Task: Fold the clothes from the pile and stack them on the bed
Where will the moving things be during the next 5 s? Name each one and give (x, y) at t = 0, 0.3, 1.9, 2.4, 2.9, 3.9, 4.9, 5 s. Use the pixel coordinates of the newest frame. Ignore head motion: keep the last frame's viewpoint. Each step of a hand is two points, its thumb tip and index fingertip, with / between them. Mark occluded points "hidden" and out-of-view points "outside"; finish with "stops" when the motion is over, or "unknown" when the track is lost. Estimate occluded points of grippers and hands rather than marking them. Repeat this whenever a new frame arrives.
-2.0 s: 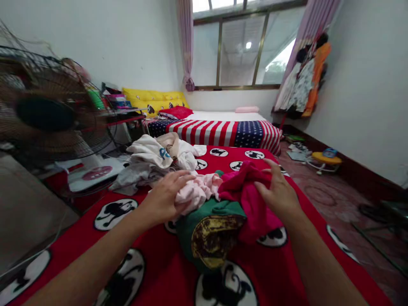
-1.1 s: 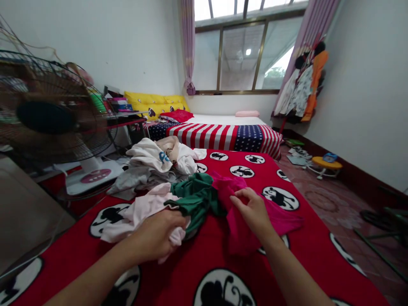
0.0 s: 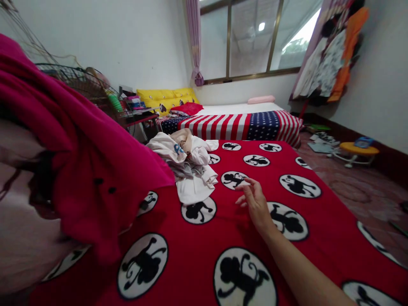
light pink T-shirt: hidden hidden (129, 214) (229, 196) (232, 201) (246, 179) (233, 199) (247, 211)
right hand: (246, 184)/(244, 180) (247, 185)/(244, 184) (241, 188)/(236, 196) (271, 179)/(253, 183) unknown

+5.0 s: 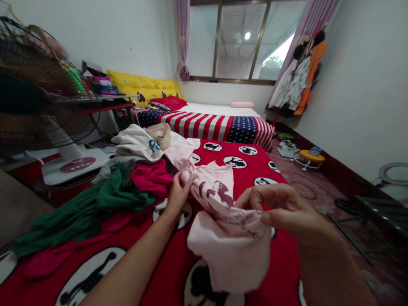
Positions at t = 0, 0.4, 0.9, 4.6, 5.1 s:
light pink T-shirt: (223, 217) (220, 233) (260, 215) (207, 198) (202, 215)
left hand: (192, 177)/(184, 171) (197, 176)/(196, 166) (203, 185)/(205, 181) unknown
right hand: (260, 217)/(265, 221) (230, 209)/(225, 194) (296, 167)/(304, 163) (224, 237)/(215, 219) outside

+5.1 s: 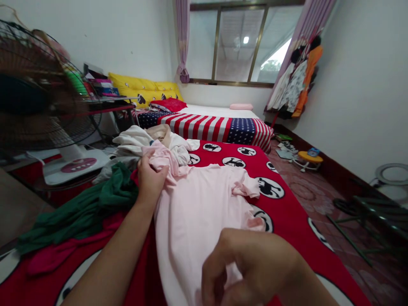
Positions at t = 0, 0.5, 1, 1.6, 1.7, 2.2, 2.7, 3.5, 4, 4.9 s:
light pink T-shirt: (201, 212) (203, 228) (205, 234) (213, 232) (220, 231) (231, 194) (230, 194) (231, 181) (229, 181) (230, 177)
left hand: (167, 166)/(156, 151) (178, 172)/(178, 162) (181, 190)/(180, 174) (188, 178)/(186, 174) (195, 181)/(195, 179) (207, 178)/(206, 164) (190, 222)/(194, 204) (170, 169)/(167, 169) (195, 189)/(190, 174) (178, 182)/(181, 172)
right hand: outside (234, 191)/(242, 178) unknown

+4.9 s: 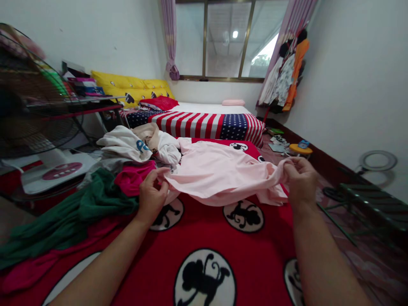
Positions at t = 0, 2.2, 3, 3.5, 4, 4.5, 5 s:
light pink T-shirt: (220, 173) (234, 244) (231, 224) (234, 219) (220, 212) stops
left hand: (166, 181)/(169, 171) (109, 200)/(122, 192) (213, 189)/(214, 178) unknown

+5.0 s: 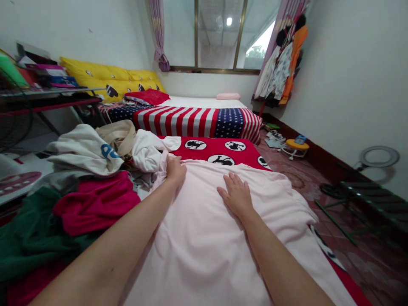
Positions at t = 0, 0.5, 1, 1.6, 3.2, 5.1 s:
light pink T-shirt: (214, 229) (216, 226) (220, 231) (222, 228) (215, 248) outside
left hand: (183, 163)/(182, 156) (211, 178)/(205, 167) (211, 177)/(205, 166) (212, 177)/(206, 166) (202, 218)/(202, 201) outside
right hand: (220, 187)/(224, 176) (221, 187)/(224, 176) (237, 172)/(237, 166) (244, 164)/(249, 166) (214, 200)/(219, 182) outside

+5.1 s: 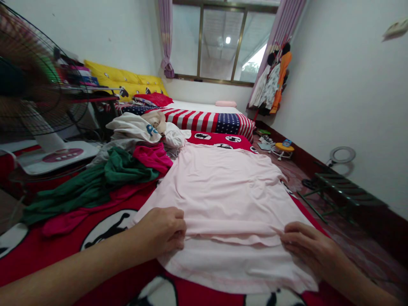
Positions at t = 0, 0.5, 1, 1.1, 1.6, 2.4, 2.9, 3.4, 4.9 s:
light pink T-shirt: (223, 208) (229, 208) (228, 209) (228, 209) (222, 196) (221, 185) (227, 189) (226, 191) (226, 197)
left hand: (181, 243)/(179, 242) (178, 237)/(178, 242) (221, 207)/(224, 207) (225, 185)/(228, 174) (222, 183)/(220, 171) (222, 183)/(222, 174) (224, 187)/(222, 187) (223, 187)/(225, 185) (190, 198)/(186, 203)
right hand: (286, 243)/(283, 242) (312, 237)/(309, 238) (263, 202)/(256, 197) (252, 194)/(248, 181) (229, 166)/(227, 165) (198, 145)/(200, 146) (207, 149)/(208, 149) (200, 151)/(202, 152) (229, 135)/(230, 135)

